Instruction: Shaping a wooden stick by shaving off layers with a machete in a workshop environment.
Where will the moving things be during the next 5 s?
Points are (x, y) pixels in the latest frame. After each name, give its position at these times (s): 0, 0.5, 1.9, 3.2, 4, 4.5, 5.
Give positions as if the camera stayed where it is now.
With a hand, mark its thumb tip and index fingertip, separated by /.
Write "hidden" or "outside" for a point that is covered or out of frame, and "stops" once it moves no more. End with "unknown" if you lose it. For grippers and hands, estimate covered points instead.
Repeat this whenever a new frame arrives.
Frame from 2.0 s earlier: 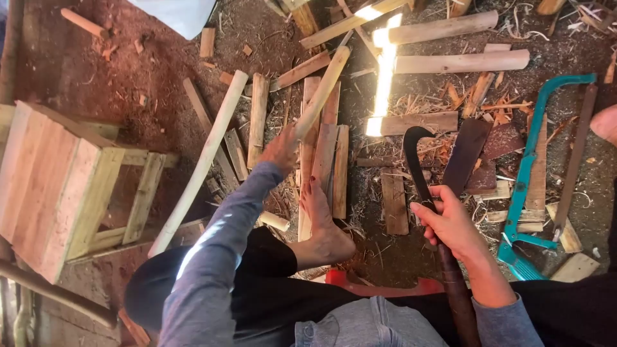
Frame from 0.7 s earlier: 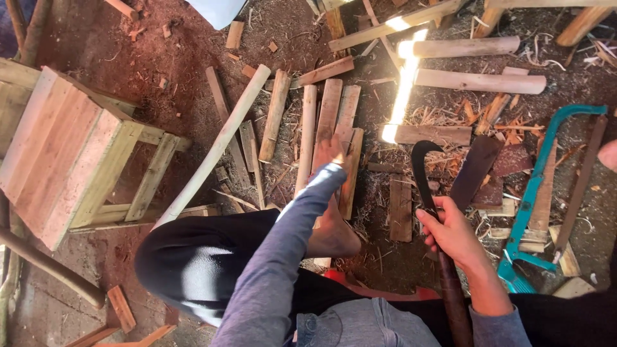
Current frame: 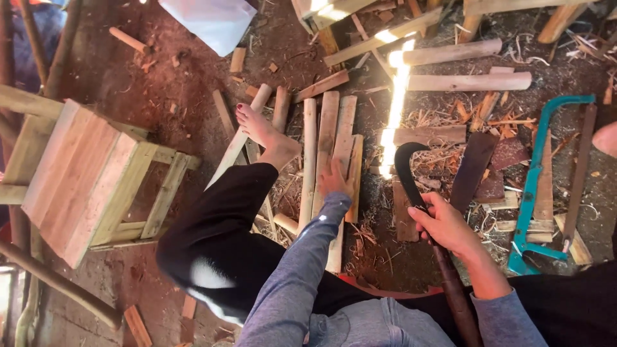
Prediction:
curved black machete: (434, 238) (433, 240) (434, 237) (414, 248) (394, 262) (422, 250) (439, 245)
short yellowish wooden stick: (355, 178) (355, 178) (395, 161) (379, 192) (389, 192) (393, 194) (382, 192)
short flat wooden plank: (337, 173) (339, 176) (381, 142) stops
left hand: (353, 178)/(333, 157) (347, 168)/(323, 148) (375, 169)/(376, 162) (326, 210)/(339, 234) (336, 211)/(351, 225) (339, 208)/(360, 207) (326, 206)/(349, 205)
right hand: (411, 211)/(416, 204) (410, 212)/(414, 207) (415, 203)/(414, 201) (398, 246)/(400, 237) (376, 256)/(373, 252) (411, 229)/(406, 219) (425, 223)/(425, 218)

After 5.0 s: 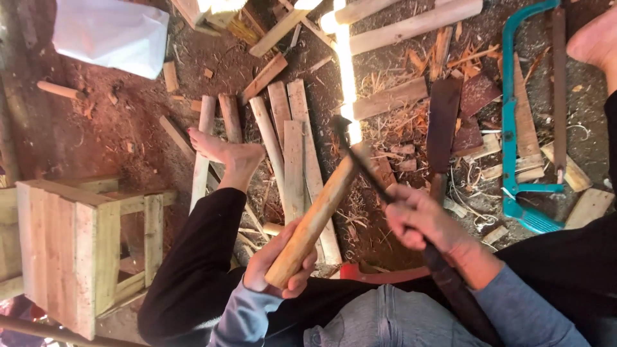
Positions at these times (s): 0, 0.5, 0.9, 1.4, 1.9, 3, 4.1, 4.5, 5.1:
curved black machete: (413, 231) (399, 235) (406, 244) (416, 234) (374, 267) (406, 248) (387, 242) (442, 221) (407, 232)
short yellowish wooden stick: (318, 217) (324, 205) (337, 211) (322, 221) (338, 203) (332, 216) (340, 190) (319, 227) (327, 207)
left hand: (286, 229)/(312, 217) (294, 221)/(317, 217) (307, 220)/(332, 219) (295, 231)/(317, 248) (307, 228)/(317, 248) (303, 225)/(326, 227) (301, 201)/(327, 221) (284, 234)/(304, 255) (291, 219)/(311, 234)
right hand: (392, 212)/(391, 207) (388, 235)/(379, 236) (384, 233)/(373, 230) (398, 218)/(391, 227) (363, 259)/(363, 274) (385, 226)/(378, 241) (364, 230)/(368, 236) (427, 192)/(418, 195) (396, 215)/(381, 203)

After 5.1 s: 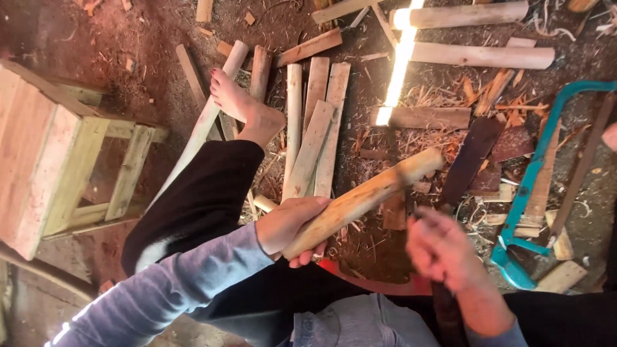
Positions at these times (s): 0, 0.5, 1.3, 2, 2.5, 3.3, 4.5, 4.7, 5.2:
curved black machete: (429, 251) (387, 264) (467, 241) (436, 238) (400, 257) (419, 252) (405, 243) (429, 242) (420, 244)
short yellowish wooden stick: (362, 200) (367, 197) (363, 213) (359, 208) (364, 194) (359, 200) (366, 194) (362, 200) (354, 202)
left hand: (320, 200)/(334, 221) (328, 198)/(344, 209) (321, 208)/(334, 226) (326, 206)/(335, 226) (330, 198)/(341, 204) (326, 198)/(341, 202) (327, 195)/(344, 204) (326, 201)/(341, 210) (320, 200)/(332, 215)
right hand: (423, 230)/(411, 214) (370, 255)/(365, 257) (472, 201)/(462, 217) (434, 202)/(429, 234) (387, 237)/(382, 237) (411, 217)/(407, 222) (399, 234)/(394, 242) (415, 215)/(410, 213) (417, 229)/(413, 205)

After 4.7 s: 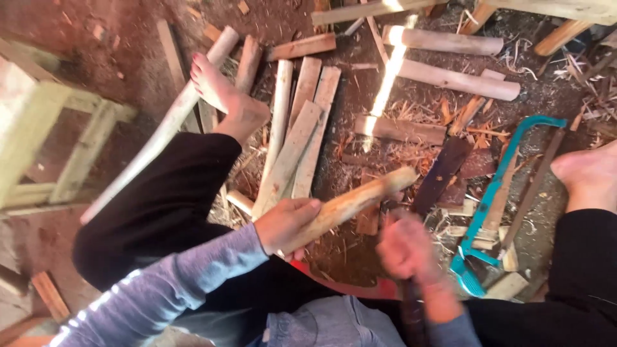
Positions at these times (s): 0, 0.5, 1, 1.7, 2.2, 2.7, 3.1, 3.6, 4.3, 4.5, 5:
curved black machete: (405, 251) (394, 252) (363, 267) (364, 258) (414, 247) (368, 264) (407, 250) (363, 259) (411, 254) (394, 249) (426, 263)
short yellowish wooden stick: (345, 207) (337, 208) (340, 196) (340, 205) (337, 210) (350, 203) (340, 204) (363, 197) (341, 174) (347, 182) (372, 212)
left hand: (311, 205)/(323, 215) (305, 203)/(314, 219) (301, 193)/(316, 199) (305, 199)/(321, 209) (303, 204)/(316, 207) (313, 201)/(326, 204) (304, 199)/(319, 204) (320, 196)/(333, 208) (320, 179)/(323, 191) (325, 179)/(333, 195) (333, 208)/(347, 207)
right hand: (394, 225)/(388, 223) (393, 238)/(390, 215) (353, 247)/(353, 262) (357, 248)/(354, 255) (413, 216)/(403, 225) (365, 250)/(358, 235) (400, 225)/(385, 235) (363, 251)/(356, 267) (404, 227)/(397, 224) (391, 224)/(385, 217) (416, 233)/(408, 209)

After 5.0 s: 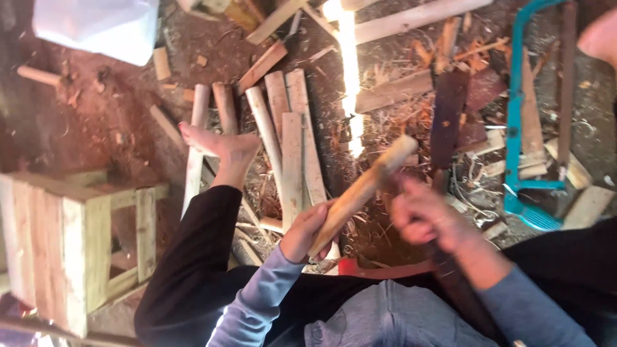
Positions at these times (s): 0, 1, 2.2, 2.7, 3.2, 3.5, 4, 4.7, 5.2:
curved black machete: (424, 227) (382, 235) (390, 235) (401, 248) (397, 247) (412, 241) (405, 246) (422, 234) (384, 258)
short yellowish wooden stick: (362, 195) (302, 153) (339, 185) (353, 192) (338, 206) (335, 209) (334, 206) (329, 214) (333, 196)
left hand: (320, 206)/(339, 199) (316, 185)/(301, 174) (326, 189)/(333, 178) (317, 206)/(336, 209) (308, 221)/(329, 228) (301, 227)/(324, 232) (298, 221)/(321, 214) (296, 227)/(317, 221) (296, 217)/(316, 215)
right hand: (401, 201)/(389, 178) (363, 225)/(362, 231) (372, 211)/(371, 221) (373, 223)/(376, 232) (369, 228)/(371, 229) (379, 207)/(388, 208) (372, 225)/(374, 227) (393, 198)/(397, 206) (355, 247)/(352, 245)

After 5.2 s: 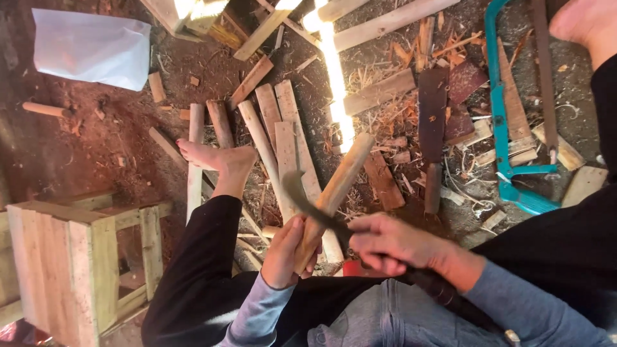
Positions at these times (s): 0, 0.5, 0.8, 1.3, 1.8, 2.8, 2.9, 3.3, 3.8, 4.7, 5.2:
curved black machete: (386, 255) (408, 235) (413, 237) (406, 244) (446, 214) (388, 254) (412, 232) (416, 228) (423, 211) (419, 218) (434, 223)
short yellowish wooden stick: (333, 198) (332, 206) (326, 208) (329, 204) (310, 209) (348, 184) (336, 195) (333, 189) (302, 192) (333, 218) (324, 213)
left hand: (297, 221)/(317, 217) (319, 258)/(320, 222) (312, 263)/(313, 225) (309, 265)/(312, 221) (296, 266)/(294, 229) (328, 240)/(322, 226) (320, 250)/(318, 214) (314, 244)/(317, 207) (299, 254)/(293, 214) (317, 240)/(341, 237) (326, 255)/(320, 225)
right hand: (355, 246)/(353, 244) (375, 207)/(362, 198) (376, 207)/(379, 212) (371, 221)/(376, 228) (414, 170)/(414, 178) (356, 237)/(342, 236) (379, 204)/(365, 203) (380, 194)/(379, 200) (395, 178)/(391, 155) (376, 185)/(374, 155) (409, 195)/(383, 179)

